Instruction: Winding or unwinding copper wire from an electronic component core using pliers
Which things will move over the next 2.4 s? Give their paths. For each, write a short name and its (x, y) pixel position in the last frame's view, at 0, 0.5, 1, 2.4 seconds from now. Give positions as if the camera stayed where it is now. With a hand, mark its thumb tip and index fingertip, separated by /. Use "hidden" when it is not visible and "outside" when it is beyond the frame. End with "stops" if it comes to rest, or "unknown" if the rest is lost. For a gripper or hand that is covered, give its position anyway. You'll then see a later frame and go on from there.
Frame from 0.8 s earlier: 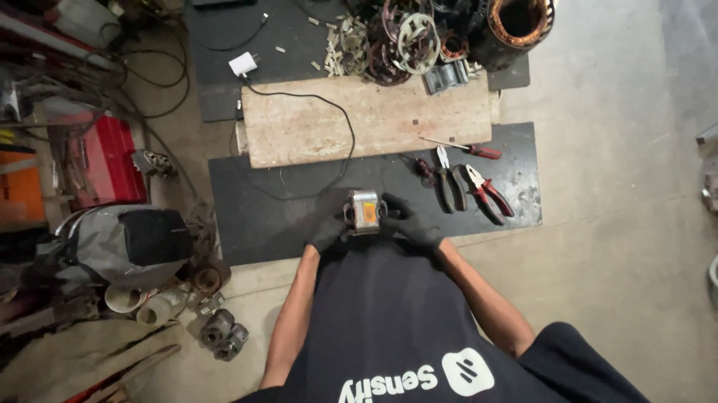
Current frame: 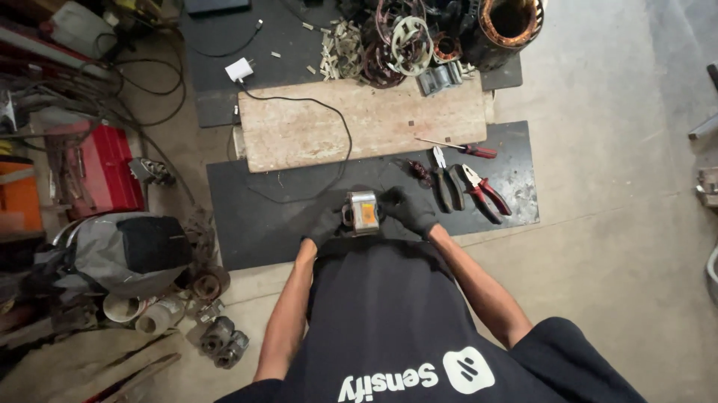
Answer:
left hand: (356, 212)/(351, 206) (350, 210)/(345, 211) (341, 214)/(340, 219) (349, 212)/(343, 214)
right hand: (380, 206)/(384, 194) (368, 205)/(372, 202) stops

